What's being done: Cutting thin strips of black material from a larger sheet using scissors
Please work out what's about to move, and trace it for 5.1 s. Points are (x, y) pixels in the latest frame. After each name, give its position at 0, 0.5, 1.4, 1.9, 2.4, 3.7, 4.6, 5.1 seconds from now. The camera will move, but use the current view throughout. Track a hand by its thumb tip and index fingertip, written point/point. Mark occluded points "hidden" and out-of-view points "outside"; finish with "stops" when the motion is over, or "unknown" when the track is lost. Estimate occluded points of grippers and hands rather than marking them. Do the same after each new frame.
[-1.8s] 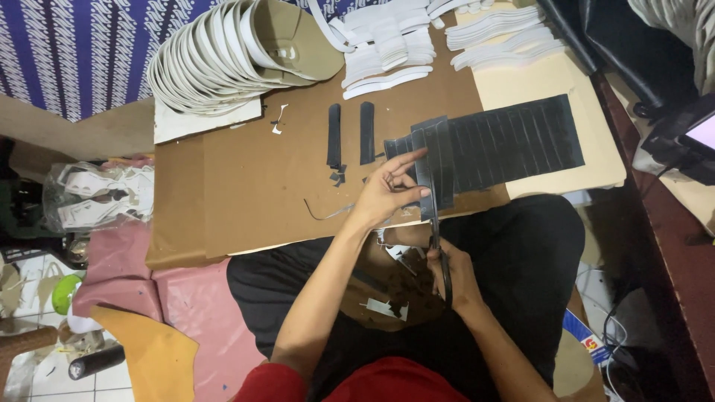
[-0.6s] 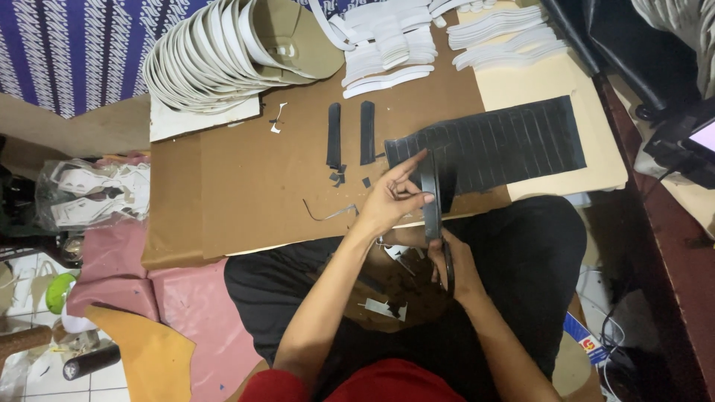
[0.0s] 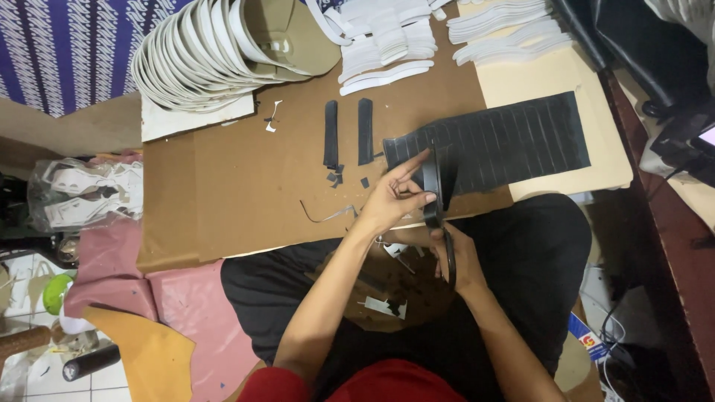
large black scissors: (444, 221) (450, 214) (482, 203) (428, 224) (431, 225) (432, 228) (429, 232) (461, 207)
thin black strip: (431, 190) (415, 184) (407, 197) (379, 177) (381, 179) (386, 176) (390, 165) (399, 189)
left hand: (432, 199)/(423, 157) (414, 188)/(411, 144) (427, 210)/(426, 192) (410, 184)/(403, 168) (411, 186)/(404, 171) (411, 190)/(401, 170) (407, 190)/(402, 161) (417, 204)/(411, 178)
right hand: (433, 225)/(432, 249) (437, 234)/(434, 237) (437, 213)/(448, 211) (420, 239)/(413, 238) (428, 239)/(417, 244) (433, 242)/(422, 259) (435, 245)/(428, 266) (429, 227)/(437, 222)

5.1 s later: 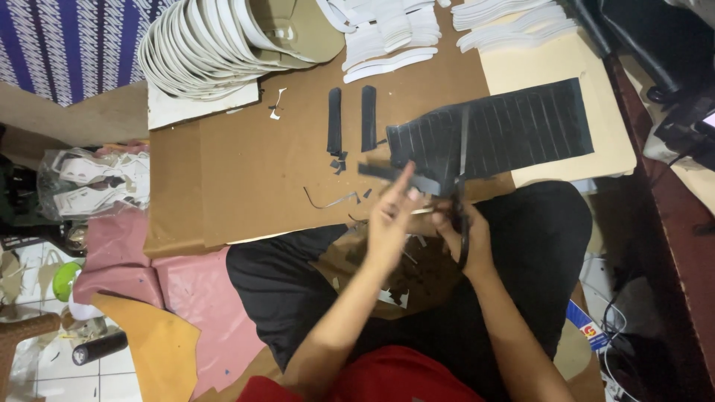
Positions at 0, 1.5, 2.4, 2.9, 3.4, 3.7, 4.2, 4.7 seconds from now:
large black scissors: (461, 195) (432, 220) (433, 221) (433, 220) (432, 222) (432, 223) (430, 226) (463, 195)
thin black strip: (398, 178) (412, 195) (411, 195) (410, 190) (404, 187) (396, 188) (394, 189) (408, 197)
left hand: (416, 192)/(410, 167) (413, 180)/(421, 189) (416, 183)/(423, 190) (416, 185)/(421, 193) (415, 183)/(419, 189) (413, 187)/(413, 190) (402, 189)/(405, 191) (402, 181)/(404, 167)
right hand: (429, 215)/(437, 211) (430, 241)/(413, 235) (429, 242)/(414, 237) (432, 244)/(417, 242) (438, 249)/(419, 248) (440, 243)/(422, 250) (434, 249)/(432, 258) (427, 228)/(434, 217)

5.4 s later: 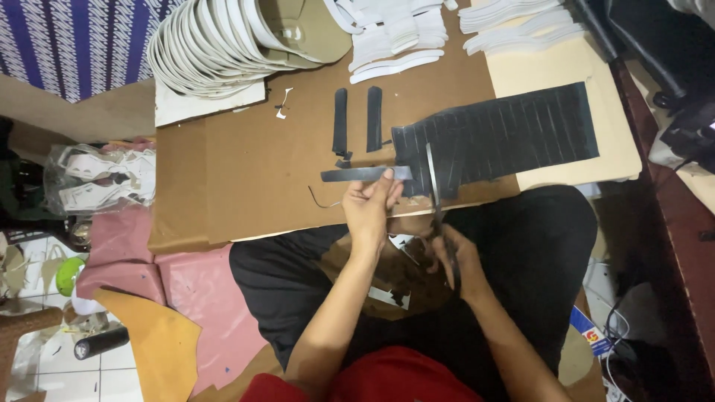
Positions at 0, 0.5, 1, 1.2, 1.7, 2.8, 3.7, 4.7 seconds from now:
large black scissors: (439, 219) (428, 219) (429, 221) (428, 221) (428, 222) (458, 213) (453, 218) (477, 207)
thin black strip: (366, 174) (379, 183) (379, 184) (379, 184) (378, 183) (363, 152) (342, 123) (341, 120)
black strip with marked lines: (446, 171) (446, 171) (446, 171) (446, 171) (446, 171) (446, 171) (446, 171) (416, 137)
left hand: (387, 172)/(380, 174) (406, 176)/(390, 183) (403, 175)/(387, 188) (401, 173)/(386, 187) (400, 173)/(390, 183) (370, 157)/(367, 167) (343, 134)/(334, 132) (434, 150)/(423, 150)
right hand: (432, 237)/(424, 235) (426, 239)/(416, 245) (426, 239)/(419, 250) (426, 239)/(419, 252) (425, 238)/(421, 251) (444, 227)/(439, 233) (446, 229)/(442, 255) (473, 217)/(456, 238)

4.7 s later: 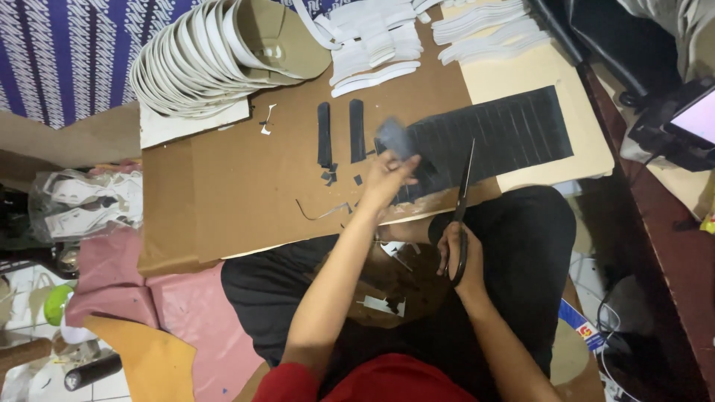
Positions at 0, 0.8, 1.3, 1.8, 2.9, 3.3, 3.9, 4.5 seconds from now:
large black scissors: (460, 212) (449, 210) (459, 205) (485, 201) (427, 220) stops
black strip with marked lines: (398, 147) (403, 202) (398, 213) (416, 218) (378, 185) stops
left hand: (416, 159)/(406, 160) (407, 171)/(407, 173) (417, 204)/(414, 203) (409, 219)/(414, 212) (407, 192)/(398, 182) stops
right hand: (457, 222)/(442, 242) (411, 240)/(426, 233) (433, 220)/(434, 228) (440, 211)/(453, 209) (419, 236)/(408, 239) (420, 233)/(404, 226) (421, 233)/(405, 215) (422, 239)/(405, 244)

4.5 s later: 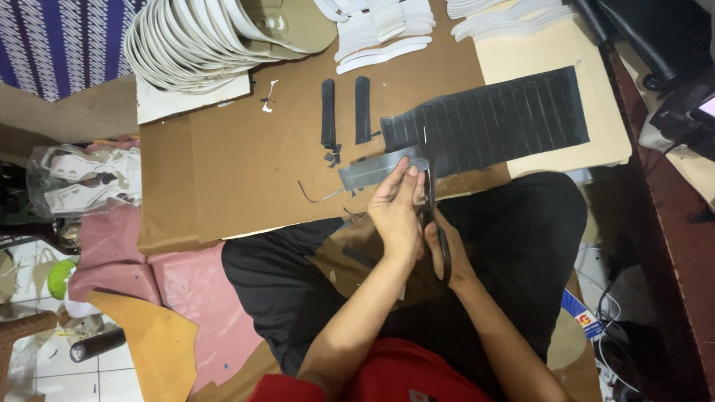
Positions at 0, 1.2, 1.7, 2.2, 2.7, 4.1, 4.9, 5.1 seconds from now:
large black scissors: (432, 204) (428, 212) stops
black strip with marked lines: (382, 169) (380, 147) (386, 151) (392, 129) (401, 125) (407, 137) (416, 152) (416, 153)
thin black strip: hidden hidden hidden hidden hidden (421, 140) (428, 153) (428, 153)
left hand: (414, 170)/(403, 160) (409, 167)/(399, 151) (416, 178)/(397, 157) (410, 171)/(394, 134) (409, 171)/(402, 130) (412, 172)/(403, 131) (418, 169)/(408, 130) (419, 168)/(409, 131)
right hand: (430, 225)/(411, 229) (434, 225)/(421, 251) (429, 222)/(416, 239) (431, 225)/(419, 249) stops

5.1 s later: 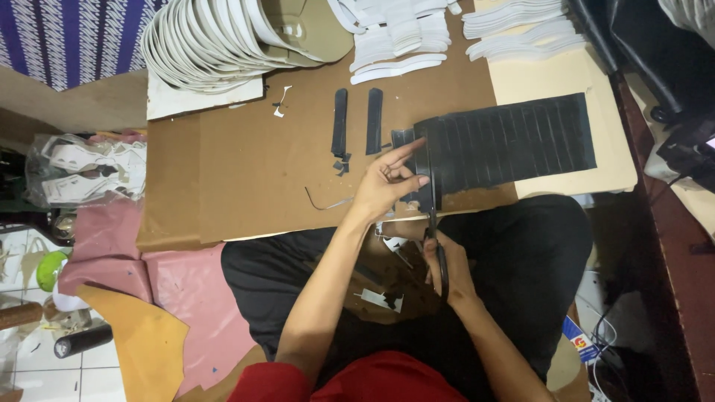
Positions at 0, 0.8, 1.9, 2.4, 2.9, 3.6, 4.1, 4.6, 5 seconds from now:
large black scissors: (435, 229) (437, 227) (440, 220) (438, 215) (428, 226) (427, 226) (459, 203) (459, 201) (456, 207)
black strip with marked lines: (423, 166) (426, 188) (430, 192) (409, 182) (378, 189) (376, 190) (423, 166) (422, 212) (391, 206)
thin black strip: (437, 168) (439, 182) (441, 182) (439, 194) stops
left hand: (425, 182)/(418, 145) (427, 185)/(419, 150) (431, 193)/(424, 158) (415, 163)/(411, 146) (401, 176)/(400, 168) (400, 171)/(399, 167) (393, 161)/(393, 159) (418, 209)/(421, 206) (393, 192)/(390, 189)
right hand: (431, 234)/(425, 261) (433, 231)/(421, 254) (431, 222)/(426, 251) (427, 228)/(427, 244) (420, 243)/(424, 253) (418, 243)/(428, 256) (425, 224)/(436, 227) (422, 231)/(441, 222) (419, 233)/(440, 230)

